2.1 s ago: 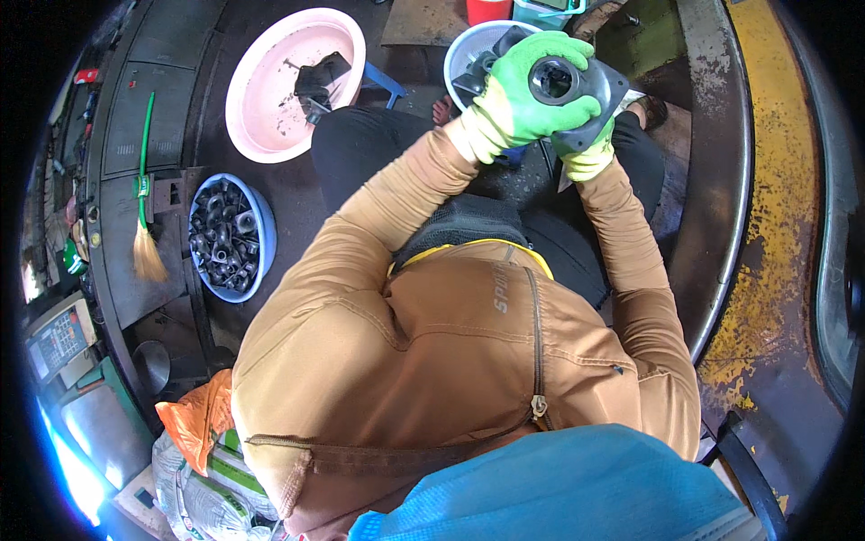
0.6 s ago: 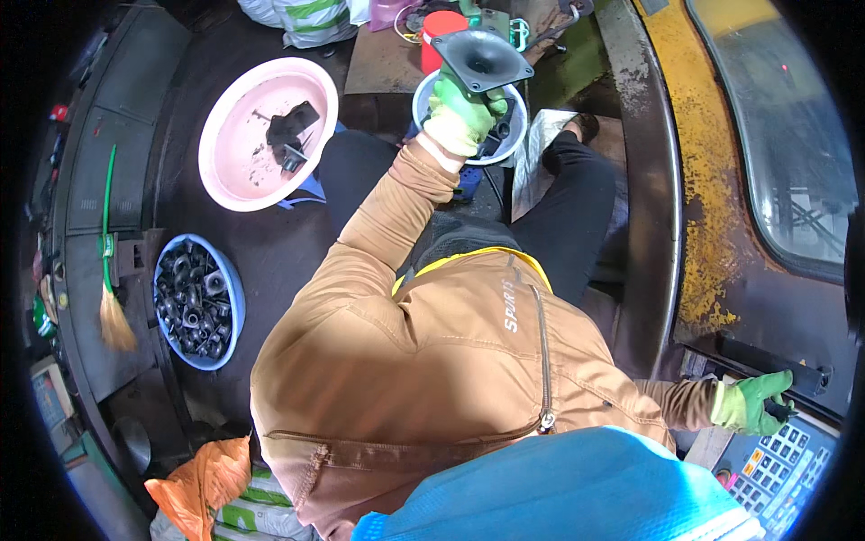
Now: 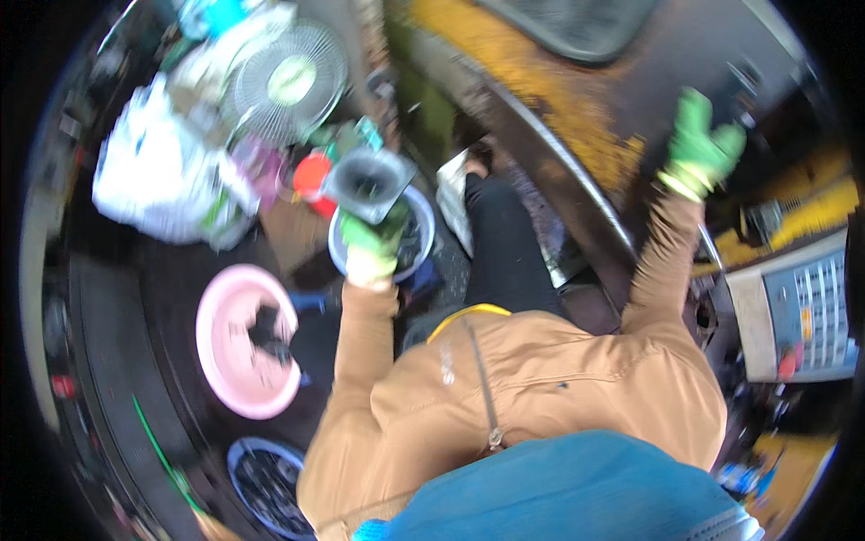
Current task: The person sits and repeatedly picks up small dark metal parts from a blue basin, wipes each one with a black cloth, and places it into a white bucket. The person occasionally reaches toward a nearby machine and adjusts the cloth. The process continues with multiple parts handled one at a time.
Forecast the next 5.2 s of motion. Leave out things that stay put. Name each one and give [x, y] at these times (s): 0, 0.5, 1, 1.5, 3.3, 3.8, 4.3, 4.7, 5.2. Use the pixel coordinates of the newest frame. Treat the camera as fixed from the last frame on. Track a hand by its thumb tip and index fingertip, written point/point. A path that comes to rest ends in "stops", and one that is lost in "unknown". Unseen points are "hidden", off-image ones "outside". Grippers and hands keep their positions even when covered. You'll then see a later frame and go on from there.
black plastic horn with square flange: [368, 184] [368, 191] [372, 232] [393, 240] [268, 305] [346, 218] [366, 270] [387, 300] [391, 300]
black plastic horn with square flange: hidden hidden hidden [710, 21] [253, 373] stops
green-handled trimming knife: hidden hidden hidden hidden [544, 61] [587, 66] [639, 117] [665, 136] [662, 135]
yellow sliding machine door with window: [595, 54] outside outside outside outside [517, 32] [555, 32] outside outside
left hand: [399, 198]/[381, 178] [397, 192]/[384, 172] [389, 225]/[378, 206] [388, 229]/[391, 219] [269, 299]/[265, 289] [370, 222]/[345, 199] [373, 274]/[368, 263] [397, 309]/[382, 288] [388, 295]/[391, 291]
right hand: [686, 95]/[712, 106] outside/[688, 3] [700, 25]/[711, 37] [716, 38]/[721, 44] [551, 26]/[545, 28] [607, 35]/[583, 27] [658, 92]/[632, 82] [688, 114]/[667, 100] [681, 112]/[661, 101]

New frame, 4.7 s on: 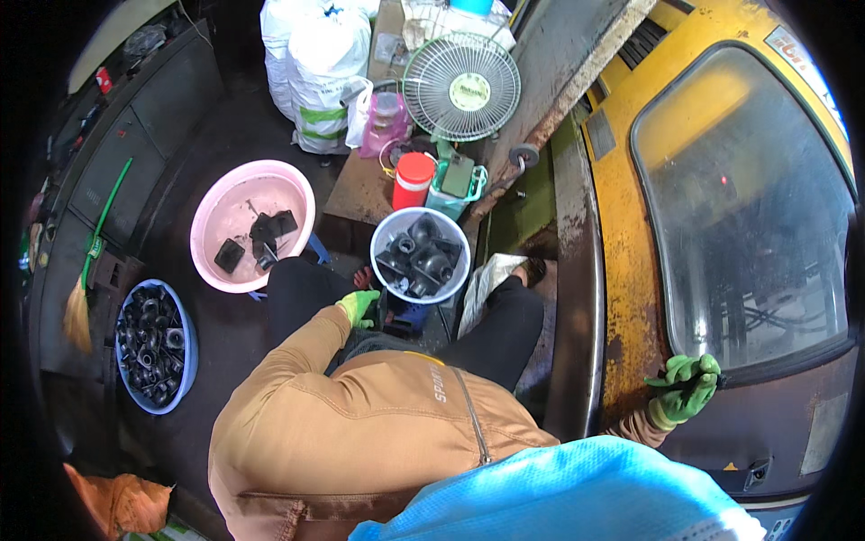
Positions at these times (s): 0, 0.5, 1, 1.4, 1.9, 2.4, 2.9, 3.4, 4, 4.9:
black plastic horn with square flange: [377, 311] [378, 313] [373, 317] [377, 313] [374, 318] [375, 315] [377, 240] [444, 260] [421, 257] [423, 302]
green-handled trimming knife: [681, 383] [680, 381] [680, 381] [682, 380] [681, 380] [679, 380] [678, 376] [484, 287] [441, 317] hidden
left hand: [379, 324]/[382, 299] [381, 307]/[384, 306] [380, 304]/[381, 309] [376, 315]/[380, 308] [376, 319]/[378, 308] [379, 303]/[380, 308] [367, 222]/[381, 223] [454, 278]/[448, 233] [442, 276]/[440, 245] [419, 323]/[457, 299]
right hand: [710, 380]/[705, 360] [707, 376]/[700, 358] [705, 379]/[701, 357] [707, 376]/[701, 354] [707, 377]/[701, 354] [707, 377]/[700, 353] [708, 367]/[701, 344] [480, 260]/[474, 249] [448, 289]/[438, 286] [408, 323]/[408, 282]

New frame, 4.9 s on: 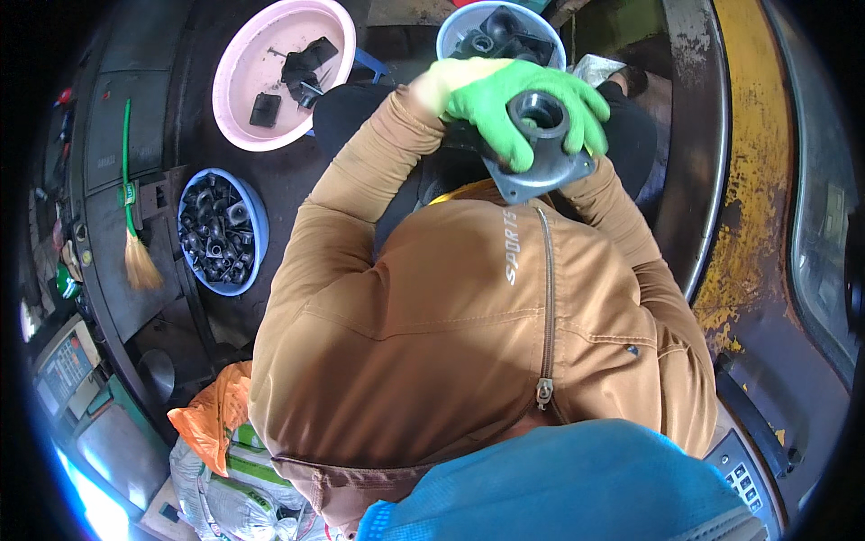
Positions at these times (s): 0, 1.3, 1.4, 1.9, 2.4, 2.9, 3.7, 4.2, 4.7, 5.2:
black plastic horn with square flange: [539, 135] [432, 12] [431, 15] [378, 24] [274, 182] [333, 238] [230, 301] hidden hidden hidden
green-handled trimming knife: hidden [561, 114] [561, 113] [553, 125] [557, 114] [567, 109] [581, 102] [579, 115] [586, 72] [590, 67]
left hand: [527, 157]/[579, 127] [488, 30]/outside [484, 32]/outside [440, 18]/outside [290, 179]/[279, 175] [323, 246]/[325, 242] [353, 234]/[341, 226] [335, 188]/[336, 186] [453, 56]/[449, 44] [529, 85]/[533, 66]
right hand: [501, 144]/[498, 93] [575, 64]/[556, 73] [575, 72]/[554, 79] [559, 88]/[537, 92] [559, 89]/[550, 99] [574, 83]/[571, 96] [581, 80]/[576, 92] [573, 73]/[565, 83] [600, 43]/[583, 40] [608, 39]/[594, 38]

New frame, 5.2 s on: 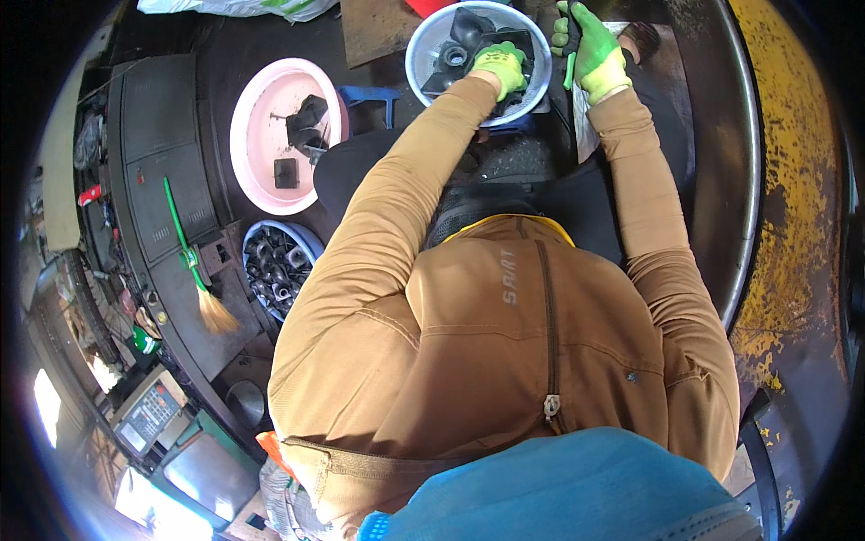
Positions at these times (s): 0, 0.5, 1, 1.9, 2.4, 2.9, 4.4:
black plastic horn with square flange: [511, 57] [463, 40] [485, 112] [469, 219] [475, 129] [473, 171] [469, 237]
left hand: [523, 83]/[522, 59] [471, 52]/[423, 9] [542, 129]/[507, 63] [485, 241]/[539, 189] [533, 134]/[502, 75] [517, 167]/[520, 119] [503, 243]/[530, 203]
right hand: [578, 6]/[563, 10] [501, 67]/[490, 62] [481, 103]/[486, 54] [484, 187]/[459, 134] [508, 97]/[487, 64] [494, 172]/[472, 117] [511, 202]/[482, 157]

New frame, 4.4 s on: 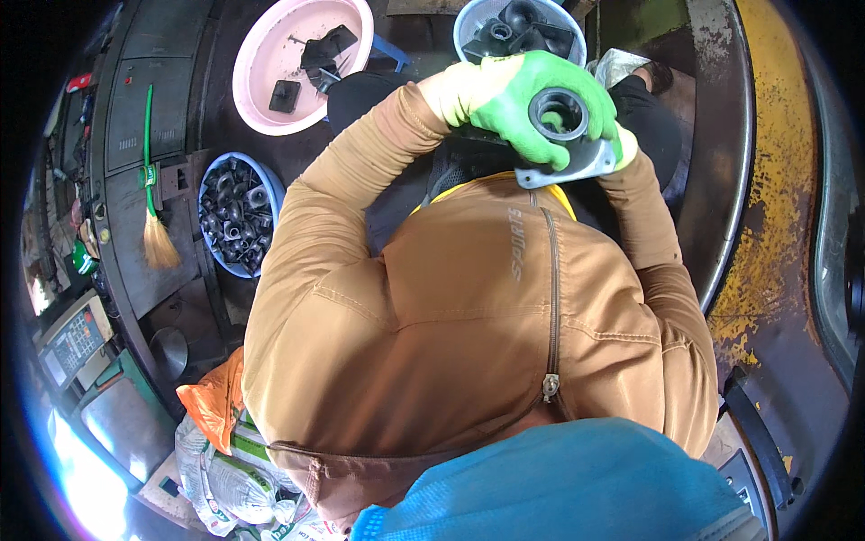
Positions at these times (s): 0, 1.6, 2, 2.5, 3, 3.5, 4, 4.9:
black plastic horn with square flange: [561, 130] [541, 43] [496, 23] [545, 62] [522, 58] [527, 65] [527, 45] [522, 7]
green-handled trimming knife: hidden hidden [616, 79] [588, 72] [560, 58] [550, 63] [551, 57] [544, 73]
left hand: [558, 165]/[591, 136] [531, 71]/[543, 47] [523, 59]/[520, 23] [530, 38]/[564, 36] [527, 81]/[533, 48] [528, 89]/[537, 49] [532, 63]/[539, 24] [522, 36]/outside
right hand: [541, 153]/[530, 105] [553, 69]/[571, 43] [582, 57]/[604, 42] [556, 68]/[563, 42] [572, 77]/[568, 54] [559, 78]/[550, 53] [553, 71]/[551, 50] [548, 51]/[527, 56]

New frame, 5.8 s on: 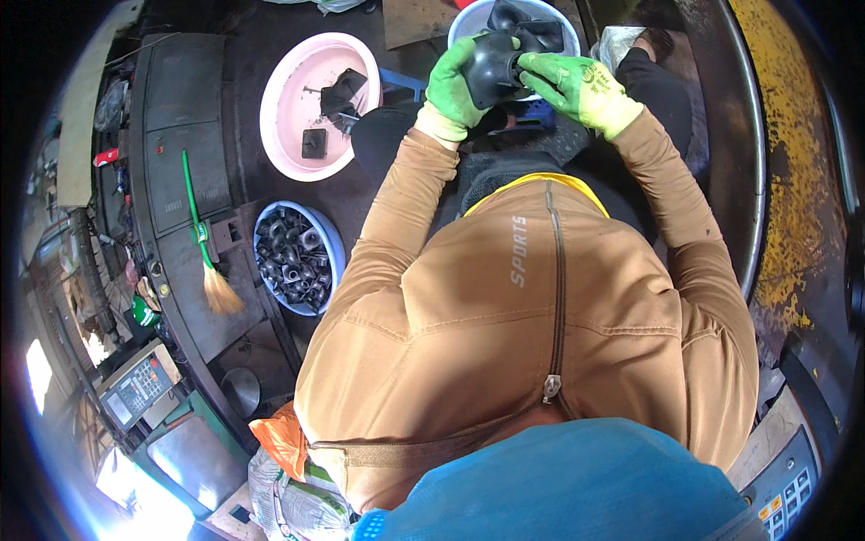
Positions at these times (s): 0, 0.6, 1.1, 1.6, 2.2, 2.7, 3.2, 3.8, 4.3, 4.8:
black plastic horn with square flange: [492, 70] [488, 58] [487, 50] [481, 38] [491, 40] [458, 47] [353, 68] [420, 242] [400, 242] [296, 267]
green-handled trimming knife: [527, 70] [530, 54] [528, 56] [526, 68] [545, 104] [599, 93] [579, 92] [595, 91] hidden hidden
left hand: [464, 45]/[502, 36] [448, 27]/[487, 18] [459, 25]/[477, 2] [469, 35]/outside [500, 71]/outside [396, 40]/[438, 14] [307, 82]/[326, 50] [432, 243]/[429, 246] [417, 241]/[411, 243] [311, 257]/[308, 261]
right hand: [533, 83]/[521, 65] [542, 69]/[528, 50] [531, 72]/[520, 50] [524, 64]/[514, 55] [532, 69]/[509, 83] [603, 38]/[588, 42] [571, 48]/[558, 58] [577, 61]/[573, 73] stops

